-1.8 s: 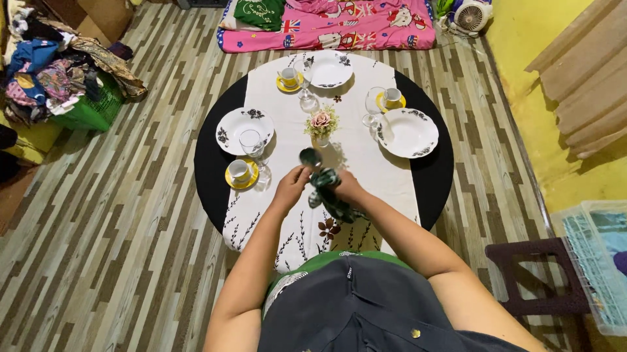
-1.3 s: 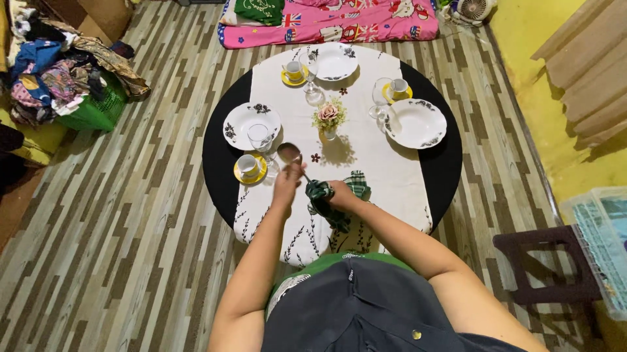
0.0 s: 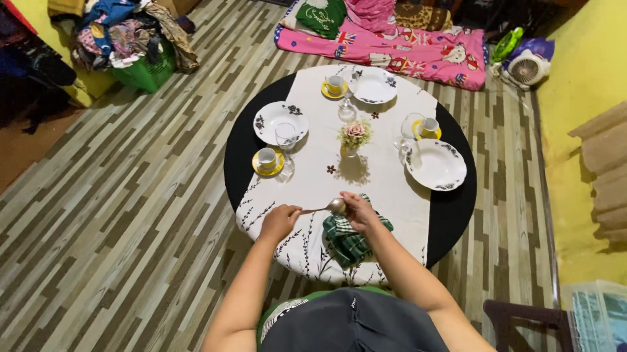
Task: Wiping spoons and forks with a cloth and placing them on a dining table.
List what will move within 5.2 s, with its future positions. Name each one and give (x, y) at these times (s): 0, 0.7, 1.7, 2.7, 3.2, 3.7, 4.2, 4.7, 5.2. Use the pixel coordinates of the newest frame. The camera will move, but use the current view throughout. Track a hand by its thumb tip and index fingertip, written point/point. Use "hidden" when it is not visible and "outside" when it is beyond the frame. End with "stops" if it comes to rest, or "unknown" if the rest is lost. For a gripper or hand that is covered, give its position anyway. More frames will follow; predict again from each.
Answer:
metal spoon: (319, 209) (233, 187) (244, 126) (290, 127) (293, 132) stops
left hand: (300, 212)/(301, 210) (209, 192)/(215, 190) (223, 136)/(227, 135) (275, 130)/(278, 131) (278, 137)/(281, 138) (274, 138)/(273, 133) (260, 143)/(261, 128) (254, 173)/(256, 150) (274, 208)/(279, 180)
right hand: (344, 194)/(341, 192) (280, 179)/(279, 175) (242, 149)/(251, 137) (281, 134)/(295, 129) (284, 138)/(298, 133) (280, 138)/(296, 130) (276, 150)/(290, 138) (284, 175)/(295, 157) (314, 231)/(329, 218)

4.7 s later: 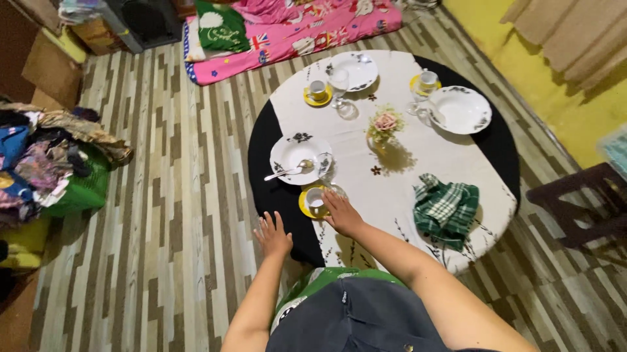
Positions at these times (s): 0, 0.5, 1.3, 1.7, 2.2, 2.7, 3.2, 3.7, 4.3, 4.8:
left hand: (291, 235)/(276, 213) (335, 256)/(324, 227) (403, 287)/(405, 257) (490, 306)/(499, 272) (591, 300)/(591, 272) (610, 243)/outside outside outside outside outside
right hand: (324, 218)/(322, 196) (393, 252)/(397, 230) (494, 306)/(510, 293) (607, 351)/outside outside outside outside outside outside outside

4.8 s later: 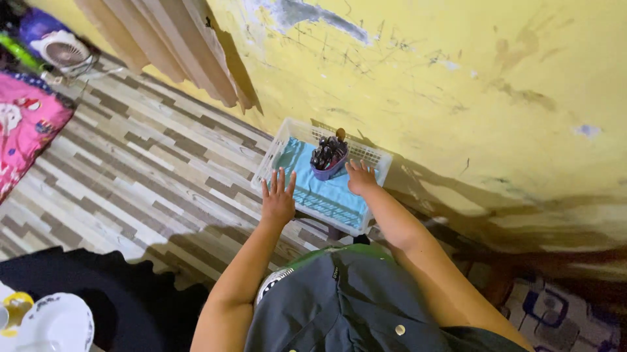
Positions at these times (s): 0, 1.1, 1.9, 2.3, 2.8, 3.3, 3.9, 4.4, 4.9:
two-pronged metal fork: hidden hidden (328, 131) (301, 155) (269, 189) (237, 275) outside outside outside
left hand: (291, 201)/(294, 173) (304, 195)/(302, 166) (304, 181)/(296, 153) (291, 180)/(292, 179) (274, 220)/(279, 218) (232, 315)/(236, 315) outside outside outside
right hand: (351, 181)/(347, 164) (347, 164)/(349, 148) (351, 123)/(349, 107) (316, 139)/(313, 124) (263, 186)/(266, 175) (234, 249)/(243, 254) outside outside outside

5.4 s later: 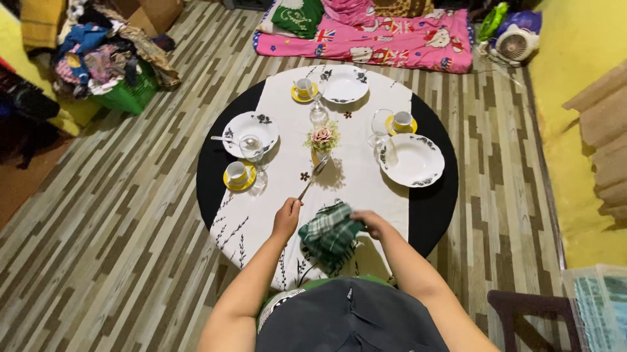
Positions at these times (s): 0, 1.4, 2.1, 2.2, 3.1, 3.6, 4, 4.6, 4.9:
green plaid cloth: (331, 236) (381, 185) (362, 180) (364, 182) (346, 190) (366, 181) (354, 194) (354, 197) (363, 191)
two-pronged metal fork: (312, 178) (355, 188) (346, 183) (346, 182) (350, 174) (344, 188) (360, 179) stops
left hand: (298, 202)/(302, 204) (336, 195)/(337, 200) (329, 193)/(331, 199) (329, 191)/(332, 196) (324, 192)/(326, 195) (324, 198)/(327, 204) (334, 196)/(337, 200) (332, 197)/(338, 202) (337, 203)/(341, 208)
right hand: (345, 215)/(348, 213) (390, 174)/(394, 169) (373, 165)/(378, 161) (361, 169)/(366, 164) (341, 172)/(344, 170) (381, 162)/(383, 158) (362, 175)/(363, 177) (362, 179)/(362, 178) (386, 176)/(391, 171)

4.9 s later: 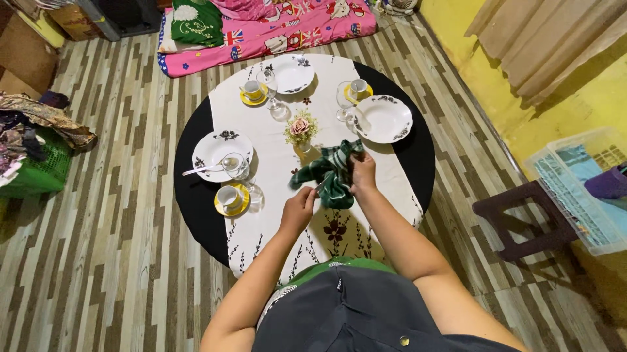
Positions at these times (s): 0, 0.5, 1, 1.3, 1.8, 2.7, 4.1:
green plaid cloth: (331, 174) (315, 187) (328, 180) (326, 180) (338, 167) (329, 175) (334, 176)
two-pronged metal fork: (329, 163) (331, 164) (330, 162) (329, 161) (328, 173) (333, 162) (327, 179)
right hand: (347, 152)/(350, 147) (314, 170)/(315, 167) (325, 165)/(326, 164) (328, 166)/(328, 166) (341, 153)/(341, 154) (335, 159)/(336, 161) (340, 163)/(338, 167)

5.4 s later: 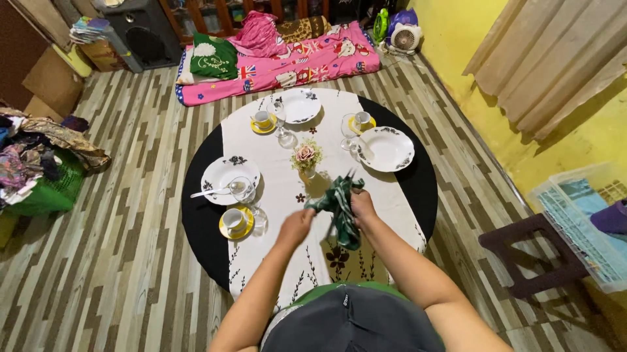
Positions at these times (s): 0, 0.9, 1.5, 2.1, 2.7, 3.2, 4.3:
green plaid cloth: (341, 207) (330, 232) (315, 239) (322, 237) (325, 207) (327, 222) (329, 210)
two-pronged metal fork: (333, 195) (291, 200) (295, 207) (281, 189) (310, 191) (328, 202) (336, 188)
left hand: (316, 210)/(316, 218) (258, 182)/(269, 181) (269, 187)/(282, 189) (299, 197)/(310, 200) (302, 206)/(310, 217) (316, 218)/(316, 229) (318, 215)/(320, 227)
right hand: (342, 185)/(341, 190) (326, 219)/(327, 219) (313, 225)/(312, 224) (314, 223)/(311, 220) (319, 215)/(317, 213) (323, 201)/(323, 199) (331, 187)/(331, 191)

